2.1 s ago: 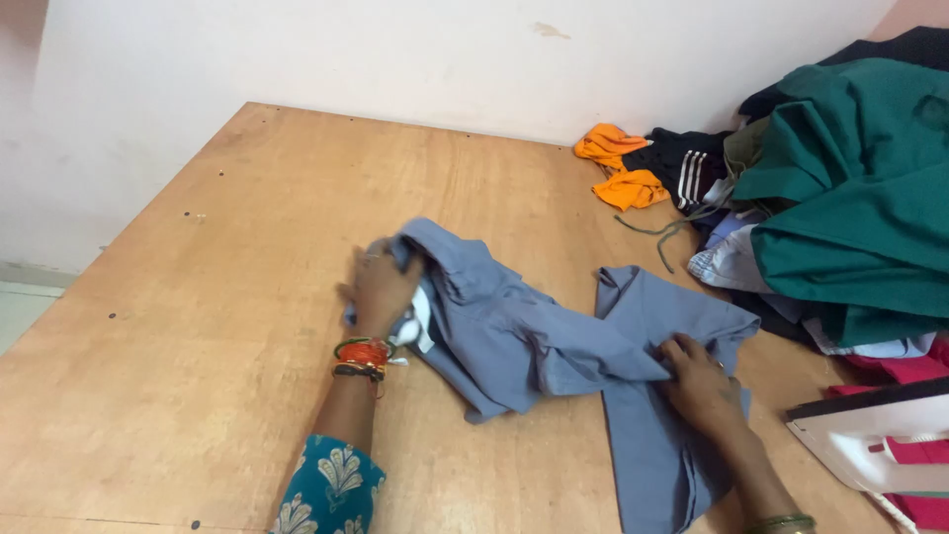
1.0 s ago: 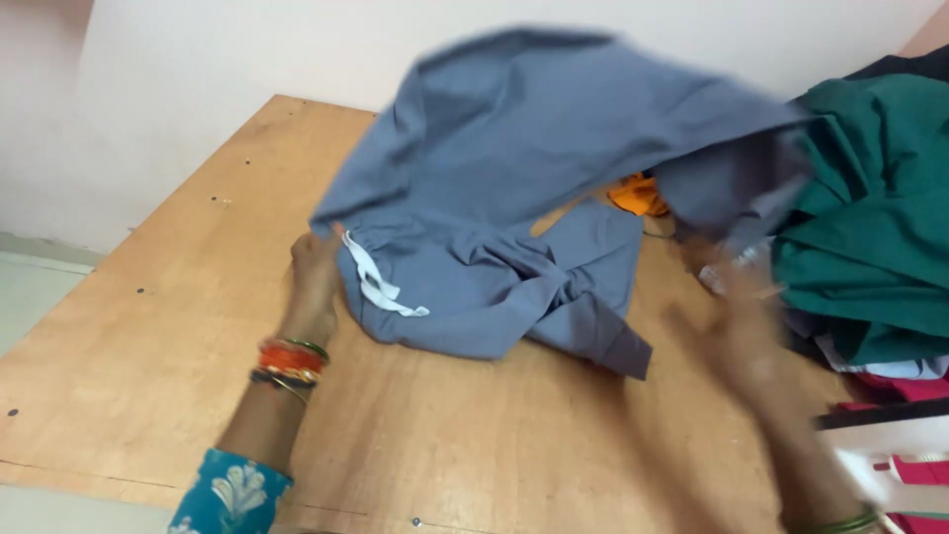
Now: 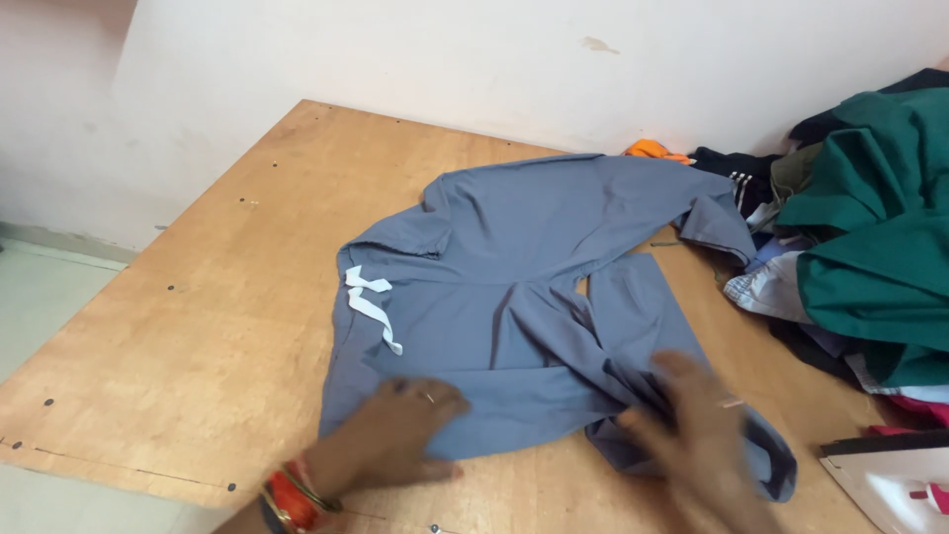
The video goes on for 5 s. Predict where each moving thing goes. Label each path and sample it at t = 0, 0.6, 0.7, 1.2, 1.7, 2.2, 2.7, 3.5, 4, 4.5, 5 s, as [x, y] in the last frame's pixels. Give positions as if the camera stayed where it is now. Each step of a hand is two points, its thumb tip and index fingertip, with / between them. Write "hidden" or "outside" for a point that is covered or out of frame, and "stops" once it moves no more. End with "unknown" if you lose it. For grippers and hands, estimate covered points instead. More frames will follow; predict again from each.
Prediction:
grey drawstring trousers: [526, 289] [530, 291] [532, 289] [526, 284] [542, 268] [539, 270] [532, 273] [542, 281] [572, 211] [544, 291] [531, 284]
left hand: [450, 461]/[462, 403] [367, 376]/[385, 359] [387, 402]/[406, 365] [418, 345]/[422, 310] [434, 368]/[433, 315] [448, 434]/[470, 365] [412, 450]/[444, 380] [369, 255]/[384, 267] [324, 251]/[360, 211] [397, 398]/[413, 313] [470, 387]/[476, 338]
right hand: [625, 415]/[657, 356] [742, 347]/[790, 333] [694, 353]/[735, 330] [689, 295]/[689, 266] [662, 400]/[645, 361] [680, 370]/[667, 346] [781, 371]/[796, 350] [760, 340]/[752, 317] [802, 343]/[796, 328] [787, 361]/[845, 333] [656, 328]/[670, 287]

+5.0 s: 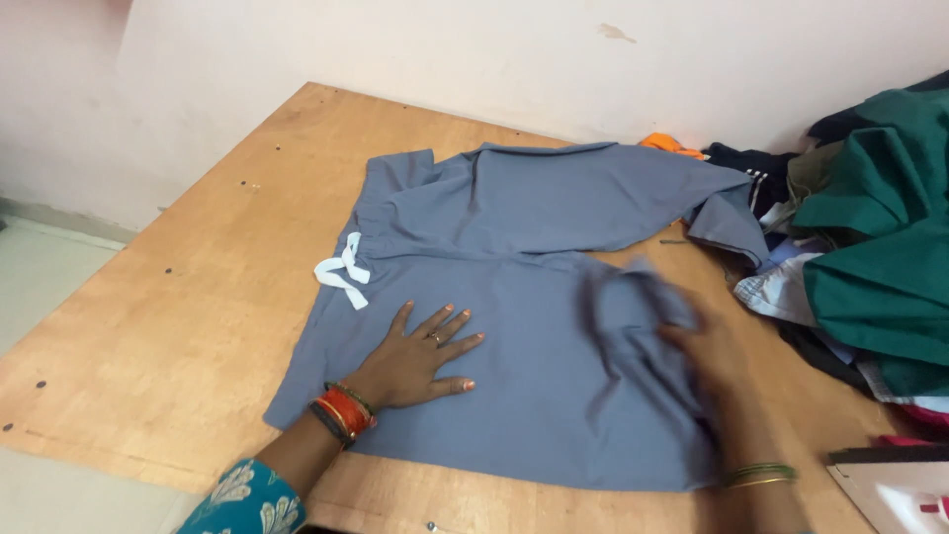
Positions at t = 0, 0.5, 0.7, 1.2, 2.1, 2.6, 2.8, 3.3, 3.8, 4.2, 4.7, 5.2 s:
grey drawstring trousers: [534, 282] [542, 275] [552, 272] [579, 294] stops
pink and white clothes iron: [897, 492] [897, 492] [897, 492] [897, 492] [897, 492] [897, 492] [897, 492] [927, 424] [502, 422] [481, 372] [606, 370] [570, 381]
left hand: [470, 387]/[477, 336] [463, 374]/[469, 333] [466, 370]/[471, 328] [490, 409]/[497, 357] [501, 386]/[506, 337] [499, 383]/[505, 337] [498, 383]/[505, 336] [496, 351]/[500, 311] [406, 265]/[437, 250] [427, 276]/[437, 255] [464, 316]/[453, 284] [476, 338]/[475, 306]
right hand: [661, 330]/[676, 288] [807, 314]/[803, 279] [829, 388]/[814, 340] [739, 411]/[737, 414] [677, 318]/[715, 299] [643, 413]/[651, 369] [793, 465]/[819, 434] [904, 443]/outside [506, 392]/[466, 352] [490, 336]/[463, 294] [629, 348]/[613, 304] [595, 362]/[575, 314]

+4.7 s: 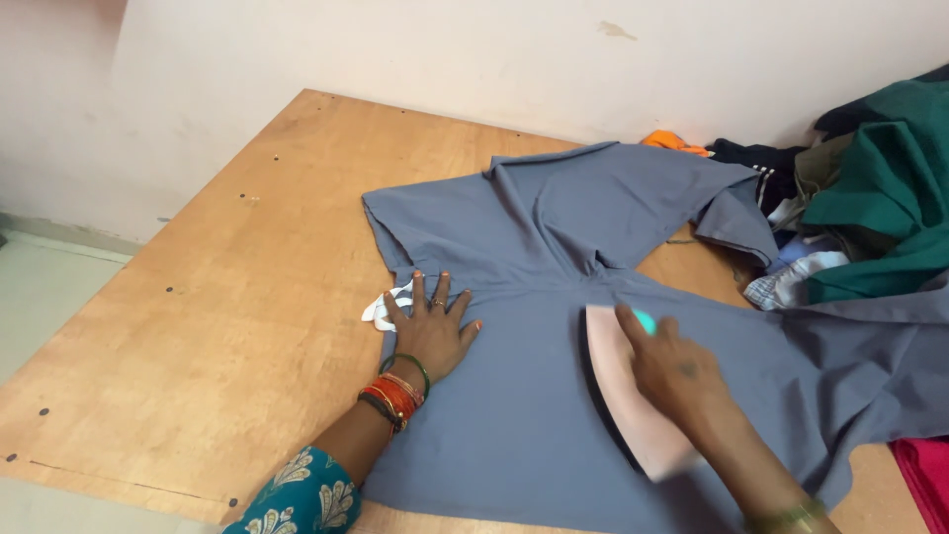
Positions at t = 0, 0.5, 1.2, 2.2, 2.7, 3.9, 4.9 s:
grey drawstring trousers: [586, 289] [586, 289] [586, 289] [587, 283] [555, 307] [534, 284] [503, 308]
pink and white clothes iron: [635, 389] [602, 402] [504, 349] [616, 407] [550, 479] [662, 373] [577, 471]
left hand: [478, 323]/[466, 291] [490, 345]/[488, 312] [454, 289]/[444, 265] [440, 303]/[447, 286] [394, 326]/[401, 287] [498, 347]/[481, 304] [396, 371]/[395, 354]
right hand: [645, 355]/[628, 310] [611, 370]/[590, 321] [497, 307]/[474, 269] [634, 364]/[613, 317] [564, 429]/[523, 373] [668, 326]/[646, 288] [589, 420]/[558, 367]

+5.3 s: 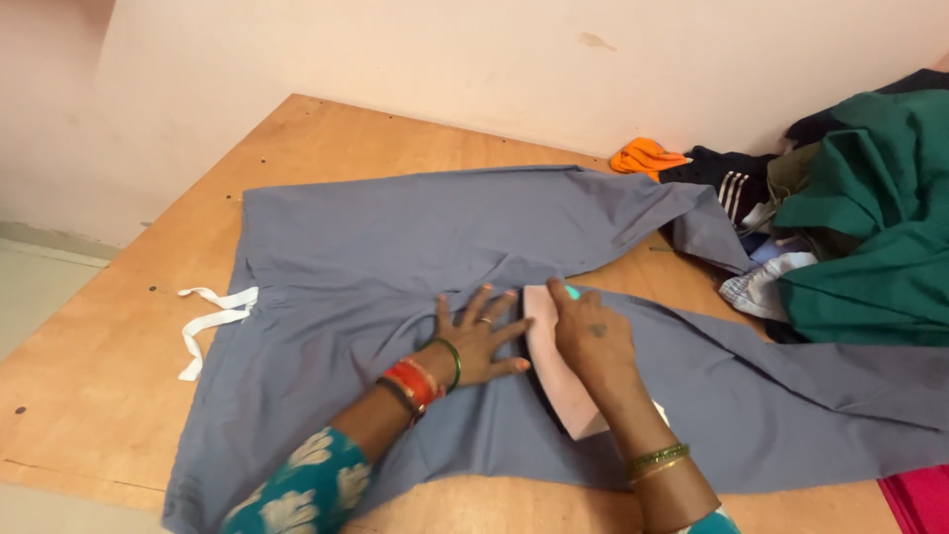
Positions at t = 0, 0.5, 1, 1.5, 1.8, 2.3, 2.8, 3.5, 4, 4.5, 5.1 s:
grey drawstring trousers: [452, 289] [486, 287] [467, 311] [436, 301] [473, 295] [442, 329] [415, 320] [415, 320] [415, 320] [409, 320] [405, 320]
pink and white clothes iron: [564, 360] [608, 403] [581, 463] [603, 382] [665, 377] [571, 461] [644, 382] [590, 431] [682, 407] [612, 407] [603, 495]
left hand: [523, 368]/[526, 323] [486, 332]/[488, 309] [430, 332]/[443, 316] [509, 389]/[510, 343] [486, 344]/[488, 321] [436, 340]/[424, 313] [537, 406]/[535, 358] [525, 381]/[527, 327] [524, 388]/[504, 349] [518, 394]/[508, 367] [424, 429]/[422, 406]
right hand: [568, 316]/[554, 279] [612, 356]/[594, 318] [609, 441]/[573, 382] [609, 336]/[593, 302] [669, 328]/[658, 301] [596, 434]/[559, 381] [649, 337]/[635, 301] [606, 393]/[579, 351] [700, 359]/[684, 317] [623, 366]/[596, 326] [647, 499]/[603, 431]

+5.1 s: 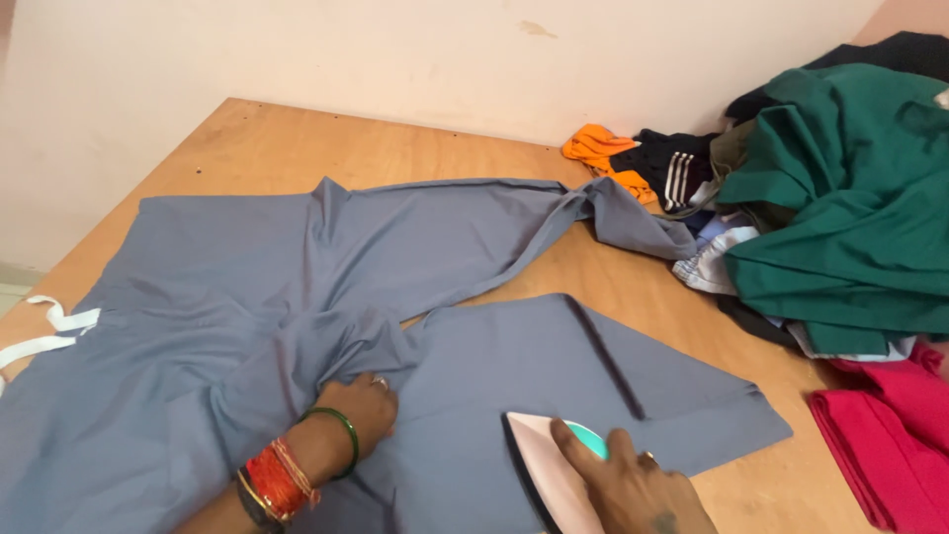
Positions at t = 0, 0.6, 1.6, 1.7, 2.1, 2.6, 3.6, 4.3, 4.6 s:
grey drawstring trousers: [356, 326] [344, 330] [342, 325] [346, 322] [314, 313] [319, 327] [319, 327] [325, 336] [326, 338]
pink and white clothes iron: [564, 475] [577, 315] [666, 430] [634, 444] [516, 467] [510, 347] [539, 324] [631, 426] [575, 432]
left hand: [385, 434]/[382, 411] [492, 418]/[483, 355] [473, 367]/[473, 332] [464, 352]/[473, 328] [361, 343]/[378, 329] [481, 406]/[474, 332] [515, 471]/[502, 373] [484, 465]/[489, 447] [529, 454]/[517, 376]
right hand: [604, 472]/[559, 413] [582, 289]/[564, 252] [686, 406]/[664, 357] [653, 427]/[625, 375] [536, 441]/[492, 391] [519, 316]/[497, 282] [541, 292]/[525, 264] [650, 392]/[623, 345] [595, 407]/[571, 357]

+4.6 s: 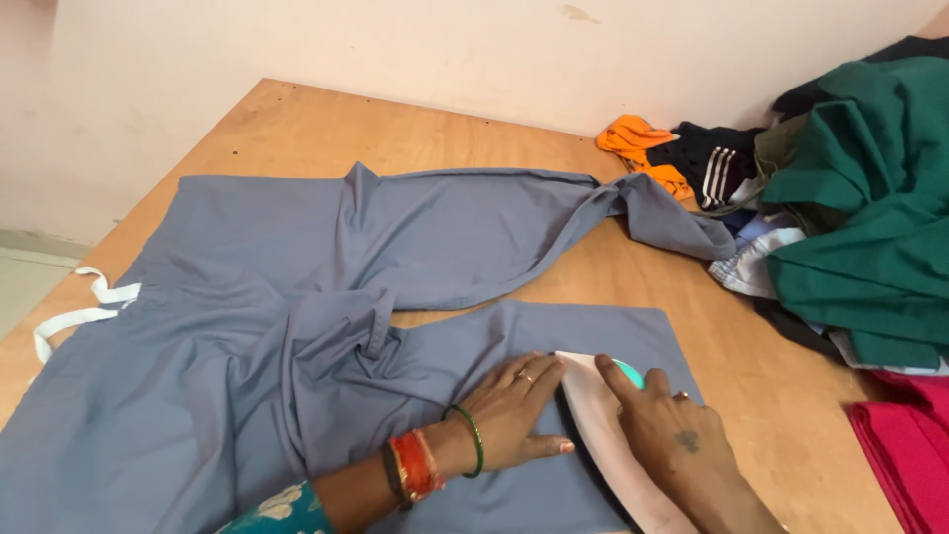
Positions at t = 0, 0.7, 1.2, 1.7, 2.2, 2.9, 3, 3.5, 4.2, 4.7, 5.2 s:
grey drawstring trousers: [363, 319] [359, 322] [359, 322] [359, 322] [400, 344] [475, 402] [473, 402] [485, 394] [517, 372] [511, 385] [511, 385]
pink and white clothes iron: [623, 441] [773, 433] [889, 439] [857, 447] stops
left hand: [563, 455]/[553, 373] [558, 454]/[554, 384] [552, 451]/[552, 384] [443, 377]/[449, 306] [329, 383]/[377, 347] [396, 359]/[370, 353] [372, 387]/[343, 382] [434, 380]/[433, 330] [448, 367]/[446, 315] [453, 368]/[447, 316] [448, 399]/[443, 341]
right hand: [634, 412]/[611, 358] [777, 388]/[789, 345] [918, 452]/[918, 433] [629, 382]/[630, 350] [592, 297]/[590, 293] [568, 389]/[569, 338] [532, 399]/[531, 347] [518, 383]/[511, 333] [675, 285]/[700, 275] [538, 380]/[535, 332] [666, 351]/[683, 313]

